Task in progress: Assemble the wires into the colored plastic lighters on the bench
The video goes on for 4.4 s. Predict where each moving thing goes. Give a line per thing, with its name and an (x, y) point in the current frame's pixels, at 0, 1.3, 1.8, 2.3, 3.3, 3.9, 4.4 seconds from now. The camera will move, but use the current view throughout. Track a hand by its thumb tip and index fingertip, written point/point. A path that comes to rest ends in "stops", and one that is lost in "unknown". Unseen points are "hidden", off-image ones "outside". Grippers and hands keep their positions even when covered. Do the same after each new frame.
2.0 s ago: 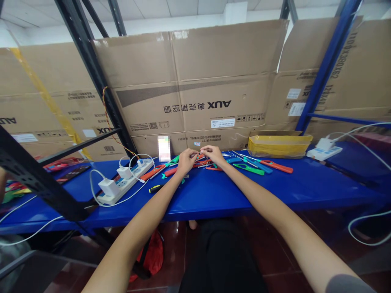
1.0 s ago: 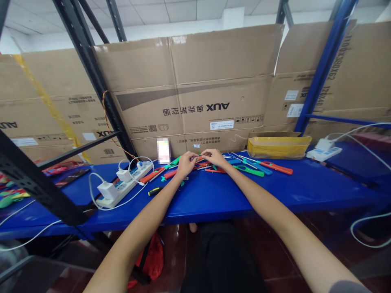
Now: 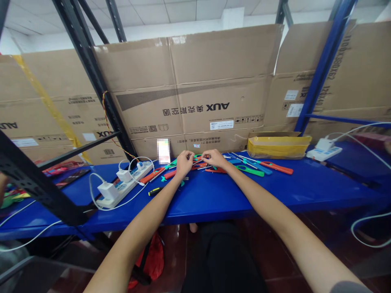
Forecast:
right hand: (203, 158)/(202, 159) (207, 152)/(202, 151) (202, 155)/(200, 154) (200, 157)/(201, 157) (201, 157)/(199, 154) stops

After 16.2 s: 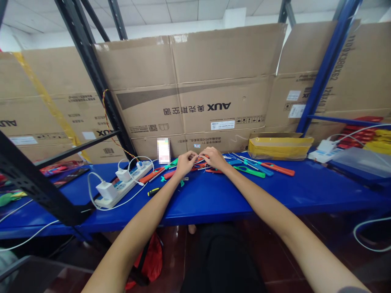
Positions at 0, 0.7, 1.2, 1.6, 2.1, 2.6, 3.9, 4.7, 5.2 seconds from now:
right hand: (201, 156)/(199, 158) (201, 156)/(199, 158) (202, 156)/(201, 158) (202, 156)/(200, 158) (202, 158)/(200, 160) (201, 159)/(201, 161) (211, 152)/(209, 154) (202, 159)/(200, 159) (204, 158)/(203, 160)

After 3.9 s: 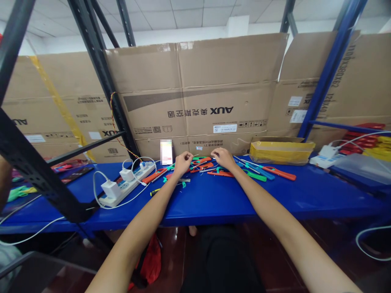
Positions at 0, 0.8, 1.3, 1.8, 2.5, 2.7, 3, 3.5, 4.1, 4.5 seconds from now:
right hand: (212, 154)/(211, 156) (203, 160)/(202, 161) (205, 159)/(205, 162) (206, 159)/(206, 162) (204, 161)/(202, 159) (202, 162)/(202, 163) (205, 160)/(205, 163) (205, 160)/(203, 159) (212, 155)/(211, 158) (202, 162)/(202, 163)

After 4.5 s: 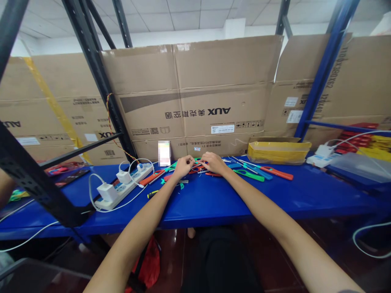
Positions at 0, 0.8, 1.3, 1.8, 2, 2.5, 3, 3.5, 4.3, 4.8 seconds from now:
left hand: (194, 161)/(194, 164) (193, 161)/(193, 164) (194, 162)/(194, 164) (195, 161)/(194, 164) (192, 160)/(192, 163) (192, 160)/(192, 163) (196, 162)/(197, 160) (201, 178)/(204, 174) (196, 174)/(197, 175) (197, 172)/(196, 169)
right hand: (200, 163)/(200, 164) (206, 160)/(205, 162) (202, 162)/(202, 164) (201, 161)/(201, 162) (207, 157)/(208, 160) (208, 157)/(208, 159) (207, 161)/(207, 162) (213, 173)/(210, 171) stops

